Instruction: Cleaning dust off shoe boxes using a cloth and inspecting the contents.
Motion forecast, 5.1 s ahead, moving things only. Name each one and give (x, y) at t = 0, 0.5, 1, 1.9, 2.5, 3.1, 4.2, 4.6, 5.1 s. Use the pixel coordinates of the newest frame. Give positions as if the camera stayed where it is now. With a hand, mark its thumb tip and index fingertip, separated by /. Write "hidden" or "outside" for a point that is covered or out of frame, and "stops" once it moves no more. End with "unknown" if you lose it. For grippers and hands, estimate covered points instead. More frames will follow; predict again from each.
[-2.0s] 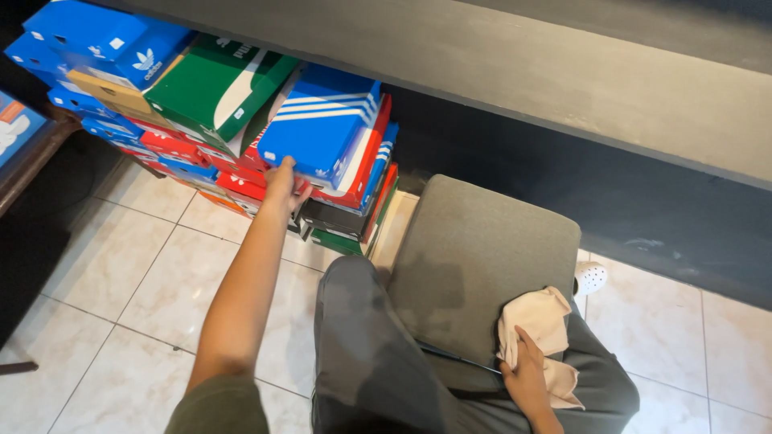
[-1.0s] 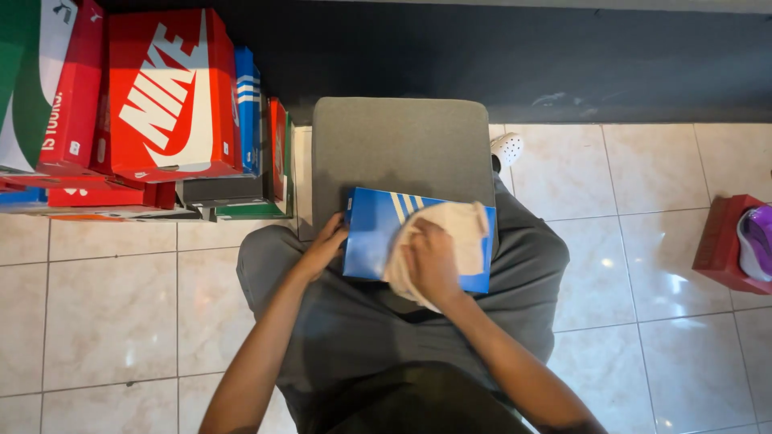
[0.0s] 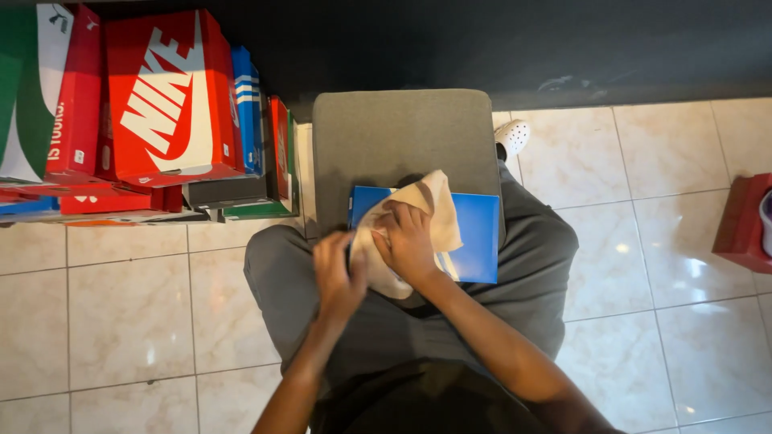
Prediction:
beige cloth: (410, 229) (443, 252) (453, 176) (512, 221) (446, 239) (418, 237) (418, 230) (420, 240) (423, 240)
left hand: (364, 254)/(358, 235) (388, 269)/(385, 248) (385, 160)/(385, 161) (463, 244)/(462, 231) (352, 289)/(361, 277) (297, 231)/(303, 221) (405, 212)/(397, 174) (416, 253)/(421, 222) (409, 253)/(407, 213)
right hand: (377, 233)/(383, 225) (453, 261)/(455, 250) (564, 152)/(557, 151) (575, 133)/(581, 154) (436, 265)/(431, 250) (361, 268)/(348, 230) (434, 201)/(444, 168) (423, 268)/(423, 231) (428, 251)/(433, 217)

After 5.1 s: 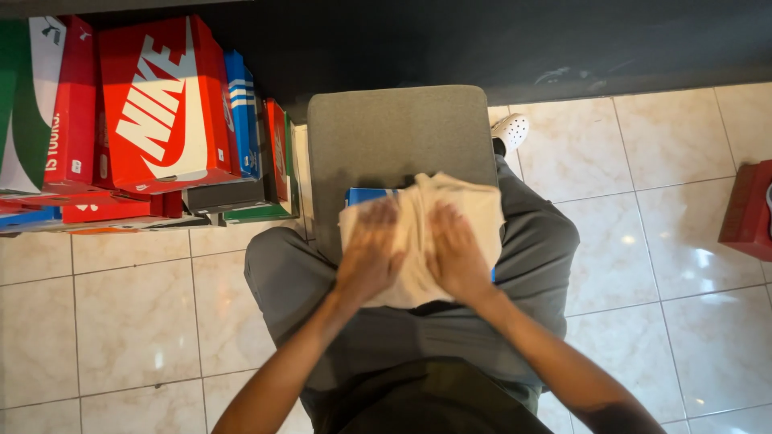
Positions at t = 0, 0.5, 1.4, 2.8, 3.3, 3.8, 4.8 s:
blue Adidas shoe box: (420, 231) (420, 231) (420, 231) (426, 273) (420, 256) (418, 250) (409, 196)
beige cloth: (419, 239) (423, 230) (416, 219) (397, 237) (416, 266) (421, 251) (413, 205)
left hand: (405, 253)/(401, 212) (391, 230)/(385, 190) (409, 215)/(408, 178) (404, 215)/(397, 228) (413, 292)/(410, 261) (421, 287)/(416, 254) (358, 219)/(336, 189)
right hand: (424, 249)/(428, 215) (437, 230)/(447, 193) (427, 220)/(432, 189) (409, 207)/(426, 221) (423, 301)/(418, 268) (425, 286)/(425, 254) (458, 225)/(489, 197)

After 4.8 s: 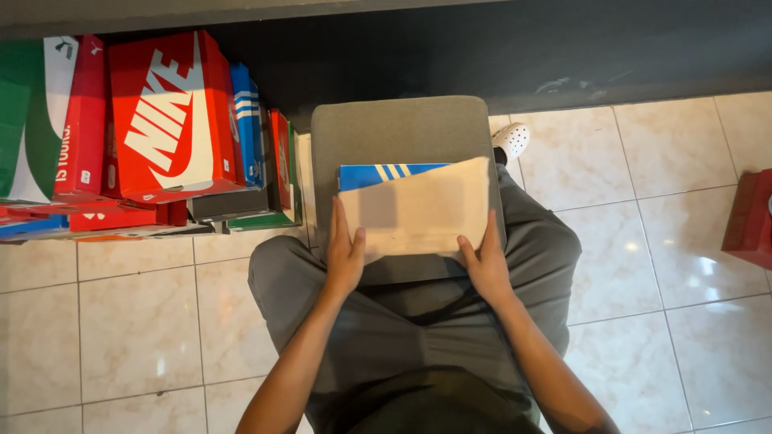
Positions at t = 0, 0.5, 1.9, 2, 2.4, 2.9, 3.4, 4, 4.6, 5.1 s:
blue Adidas shoe box: (413, 205) (436, 201) hidden hidden (409, 194) hidden hidden (416, 195) stops
beige cloth: (416, 213) (401, 205) (409, 194) (409, 196) (405, 203) (402, 196) (399, 199) stops
left hand: (361, 228)/(340, 198) (364, 208)/(362, 196) (422, 186)/(417, 143) (425, 176)/(424, 134) (402, 217)/(403, 179) (393, 177)/(385, 143) (394, 181)/(388, 142) (399, 187)/(396, 147) (355, 199)/(338, 160) (386, 208)/(376, 168)
right hand: (461, 233)/(492, 205) (387, 234)/(385, 198) (469, 235)/(487, 210) (473, 230)/(493, 208) (459, 191)/(470, 177) (445, 196)/(465, 182) (453, 203)/(458, 197) (420, 220)/(431, 193) (427, 209)/(442, 176) (438, 209)/(448, 179)

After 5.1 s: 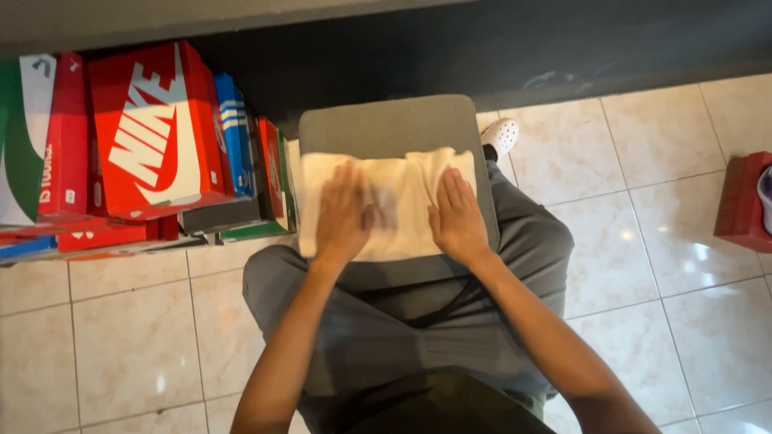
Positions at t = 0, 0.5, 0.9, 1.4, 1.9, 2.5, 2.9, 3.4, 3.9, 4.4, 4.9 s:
blue Adidas shoe box: (402, 199) (402, 199) (402, 199) (402, 199) (402, 199) (402, 199) (402, 199) (402, 199) (401, 207) (401, 214) (400, 220)
beige cloth: (388, 205) (376, 202) (376, 208) (381, 211) (403, 202) (411, 212) (405, 202) (407, 199) (396, 209) (402, 199) (390, 192)
left hand: (376, 212)/(364, 173) (344, 190)/(325, 155) (327, 201)/(331, 193) (345, 223)/(332, 201) (371, 201)/(358, 165) (408, 213)/(400, 173) (405, 205)/(394, 167) (409, 202)/(398, 164) (379, 210)/(364, 174) (372, 202)/(358, 166) (358, 169)/(349, 179)
right hand: (429, 210)/(437, 180) (391, 203)/(398, 169) (368, 210)/(373, 176) (368, 211)/(373, 174) (428, 199)/(440, 163) (415, 214)/(421, 181) (450, 165)/(464, 148) (453, 168)/(464, 176) (454, 212)/(478, 184) (428, 191)/(434, 157) (417, 163)/(433, 167)

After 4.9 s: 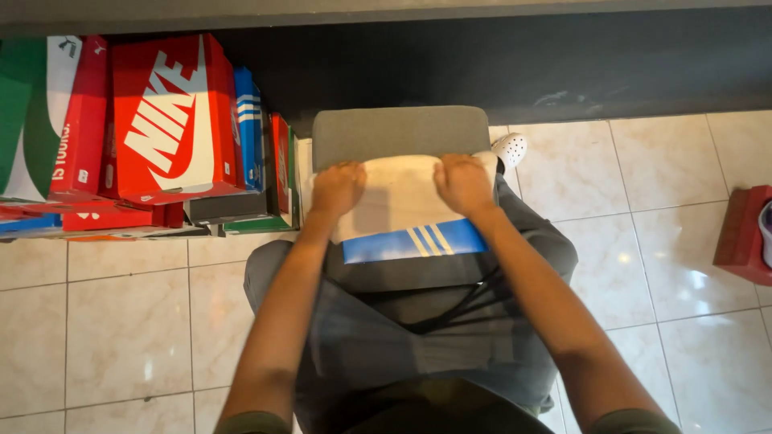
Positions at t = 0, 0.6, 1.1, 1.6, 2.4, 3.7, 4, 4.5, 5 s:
blue Adidas shoe box: (413, 224) (421, 287) (420, 300) (413, 233) (414, 215) (443, 206) (441, 213) (445, 230) (435, 230)
beige cloth: (401, 197) (403, 251) (415, 265) (414, 204) (411, 229) (450, 219) (454, 244) (450, 232) (424, 235)
left hand: (370, 171)/(360, 180) (404, 233)/(389, 237) (342, 257)/(341, 247) (359, 213)/(341, 186) (344, 250)/(333, 232) (401, 248)/(397, 220) (396, 247)/(384, 222) (398, 271)/(394, 245) (344, 275)/(344, 238)
right hand: (429, 169)/(444, 175) (400, 228)/(412, 241) (475, 245)/(480, 239) (455, 216)/(478, 185) (472, 248)/(481, 236) (466, 170)/(478, 160) (440, 258)/(460, 229) (459, 181)/(480, 174) (426, 270)/(420, 267)

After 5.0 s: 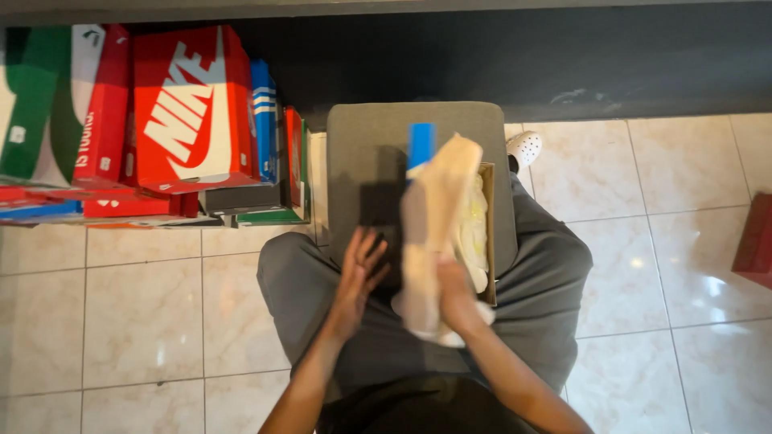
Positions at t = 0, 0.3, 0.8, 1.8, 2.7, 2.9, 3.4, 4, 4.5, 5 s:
blue Adidas shoe box: (449, 223) (402, 238) (400, 246) (398, 246) (394, 251) (398, 250) (396, 247) (391, 247) (388, 249) (419, 237)
beige cloth: (437, 229) (336, 309) (389, 258) (350, 303) (394, 263) (385, 203) (344, 219) (380, 241) (328, 239) (508, 268)
left hand: (358, 265)/(358, 229) (299, 257)/(300, 234) (301, 250)/(306, 226) (306, 250)/(323, 240) (314, 257)/(313, 241) (317, 259)/(314, 239) (312, 255)/(303, 232) (306, 255)/(296, 228) (298, 259)/(291, 232) (359, 281)/(369, 243)
right hand: (438, 264)/(432, 261) (339, 301)/(333, 300) (397, 249)/(390, 246) (353, 321)/(349, 317) (389, 267)/(385, 254) (365, 209)/(366, 195) (344, 239)/(342, 220) (381, 285)/(369, 269) (320, 281)/(306, 245) (497, 267)/(495, 250)

